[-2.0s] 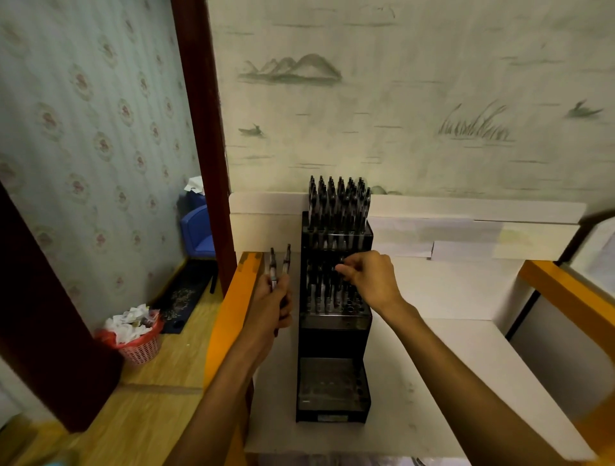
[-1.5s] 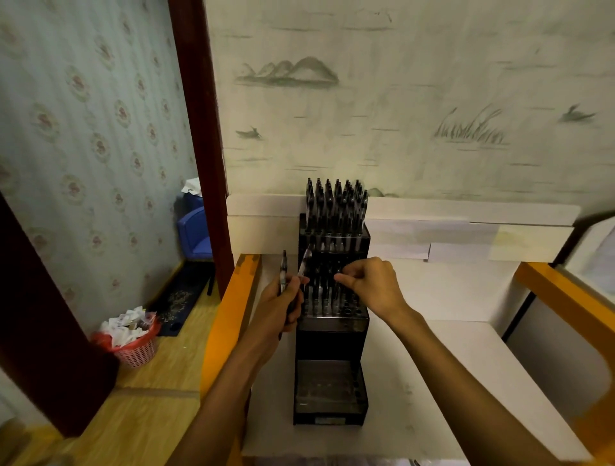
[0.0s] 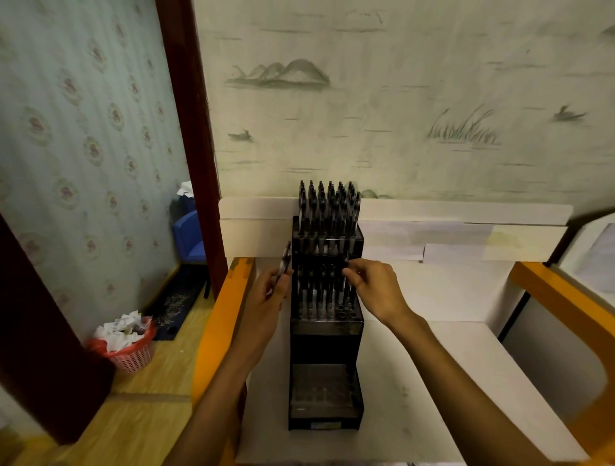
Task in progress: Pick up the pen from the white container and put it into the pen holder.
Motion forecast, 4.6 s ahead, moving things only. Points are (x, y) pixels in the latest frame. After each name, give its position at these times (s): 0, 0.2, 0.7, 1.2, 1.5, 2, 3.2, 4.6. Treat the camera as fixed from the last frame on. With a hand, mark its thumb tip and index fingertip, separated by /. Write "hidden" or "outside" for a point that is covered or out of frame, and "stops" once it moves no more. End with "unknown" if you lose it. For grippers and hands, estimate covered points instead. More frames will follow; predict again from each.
black gel pen: (344, 279) (342, 292) hidden hidden hidden hidden hidden hidden
black gel pen: (283, 266) (279, 264) (306, 267) (337, 271) (356, 271) (356, 277) hidden hidden
left hand: (284, 275)/(295, 273) (283, 276)/(287, 285) (306, 277)/(308, 276) (332, 285)/(333, 280) (317, 285)/(313, 271) (305, 287)/(302, 277) (429, 322)/(428, 302) outside
right hand: (345, 269)/(343, 265) (342, 283)/(342, 283) (341, 268)/(337, 266) (348, 261)/(341, 260) (362, 257)/(354, 252) (358, 262)/(354, 254) (465, 321)/(461, 308) outside

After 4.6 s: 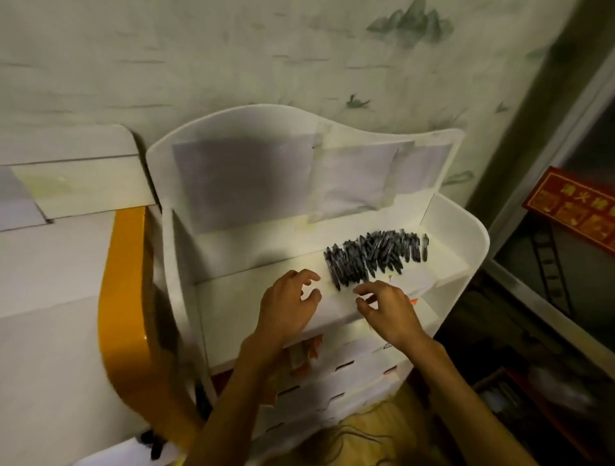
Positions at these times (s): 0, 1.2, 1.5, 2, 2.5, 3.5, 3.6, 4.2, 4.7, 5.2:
bunch of black pens: hidden (331, 265) (321, 256) (334, 257) (331, 256) (316, 247) (310, 248) (312, 261) (296, 244) (242, 233)
left hand: (317, 289)/(321, 279) (332, 271)/(321, 277) (323, 266)/(317, 269) (347, 261)/(332, 268) (344, 257)/(329, 273) (323, 260)/(319, 258) (320, 257)/(323, 260) (317, 253)/(321, 265) (311, 246)/(314, 257) (267, 233)/(256, 253)
right hand: (358, 300)/(353, 291) (371, 254)/(366, 251) (371, 248)/(366, 246) (371, 245)/(365, 243) (375, 245)/(369, 242) (364, 243)/(358, 241) (363, 243)/(357, 241) (365, 245)/(359, 243) (348, 232)/(341, 229) (289, 227)/(279, 222)

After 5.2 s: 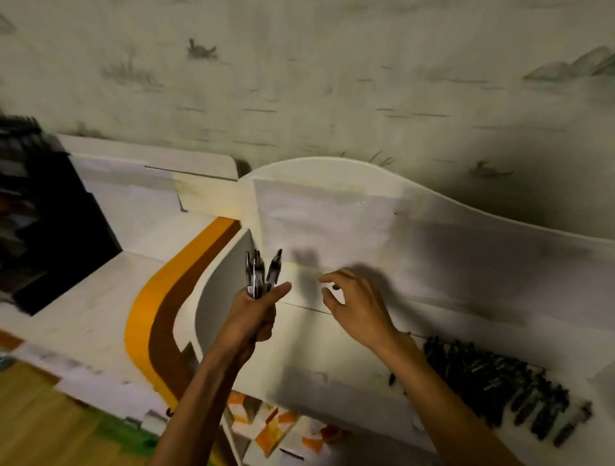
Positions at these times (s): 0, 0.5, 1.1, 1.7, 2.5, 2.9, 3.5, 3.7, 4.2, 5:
bunch of black pens: (260, 276) (5, 281) outside outside outside outside outside outside outside outside
left hand: (288, 286)/(267, 300) (51, 294)/(23, 310) outside outside outside outside outside outside outside outside
right hand: (324, 289)/(320, 279) (118, 267)/(117, 256) outside (3, 221)/(3, 215) outside outside outside outside outside outside

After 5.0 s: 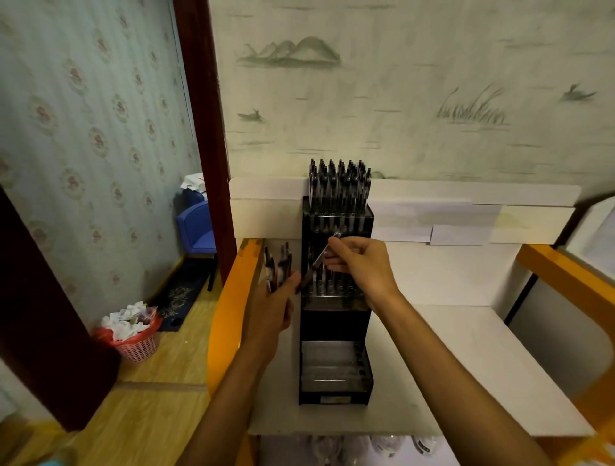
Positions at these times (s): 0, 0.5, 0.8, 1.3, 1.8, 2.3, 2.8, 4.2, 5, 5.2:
bunch of black pens: (278, 269) (261, 267) (269, 267) (275, 269) (286, 272) (281, 270) (278, 265) hidden hidden hidden
black gel pen: (318, 259) (329, 255) (322, 262) (321, 276) hidden hidden hidden hidden hidden hidden
black gel pen: hidden (277, 256) (285, 252) (298, 254) (320, 258) (340, 259) (333, 269) hidden hidden hidden
black gel pen: hidden hidden hidden hidden (298, 266) (297, 262) (290, 258) (352, 258) (346, 272) hidden
black gel pen: hidden hidden hidden hidden (276, 267) (267, 267) (269, 264) (290, 262) (303, 258) (316, 258)
left hand: (297, 275)/(299, 280) (277, 274)/(284, 290) (283, 272)/(284, 277) (289, 274)/(292, 276) (306, 272)/(310, 276) (290, 274)/(298, 275) (286, 271)/(295, 278) (289, 276)/(296, 286) (300, 272)/(304, 275) (314, 271)/(316, 269)
right hand: (331, 239)/(326, 245) (332, 239)/(330, 241) (327, 247)/(326, 255) (324, 262)/(327, 274) (330, 247)/(323, 248) (343, 235)/(345, 231) (330, 258)/(333, 256) (355, 235)/(353, 232) (340, 261)/(352, 279) (344, 252)/(345, 266)

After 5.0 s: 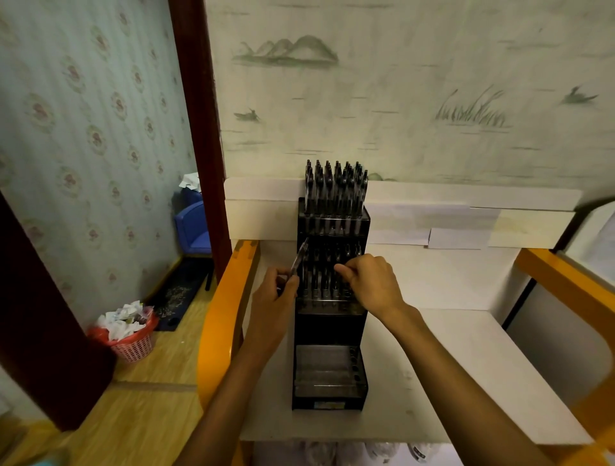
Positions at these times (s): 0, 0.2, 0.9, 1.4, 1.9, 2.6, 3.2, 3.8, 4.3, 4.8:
black gel pen: (297, 261) (311, 261) (343, 265) (354, 268) (352, 278) hidden hidden hidden hidden hidden
left hand: (294, 275)/(298, 279) (309, 274)/(310, 273) (321, 277)/(317, 273) (308, 282)/(306, 269) (318, 284)/(319, 270) (477, 310)/(479, 291) outside outside outside outside
right hand: (335, 265)/(347, 283) (339, 256)/(341, 270) (358, 243)/(355, 243) (357, 248)/(358, 244) (350, 266)/(352, 262) (494, 314)/(488, 298) outside outside outside outside

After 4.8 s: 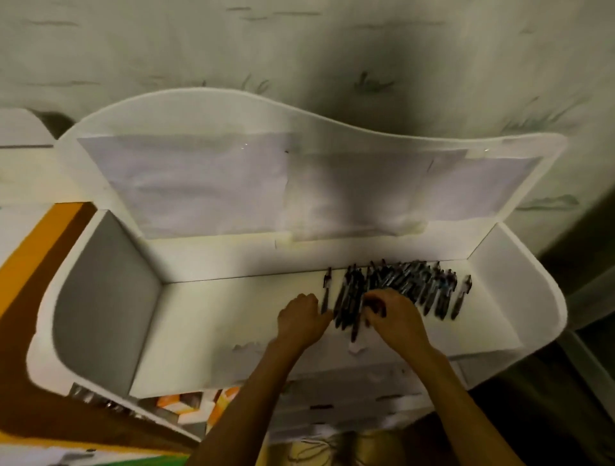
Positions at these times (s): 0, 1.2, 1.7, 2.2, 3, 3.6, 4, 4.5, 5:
bunch of black pens: (341, 293) (348, 282) (323, 275) (286, 274) (293, 279) (281, 270) (188, 276) outside outside
left hand: (332, 308)/(315, 307) (355, 301)/(330, 288) (317, 292)/(309, 277) (304, 268)/(292, 271) (306, 280)/(305, 284) (298, 277)/(296, 273) (218, 274)/(217, 266) outside outside
right hand: (366, 308)/(365, 296) (389, 292)/(384, 280) (373, 284)/(367, 275) (366, 280)/(360, 270) (371, 277)/(365, 268) (349, 261)/(341, 252) (244, 252)/(233, 239) outside outside

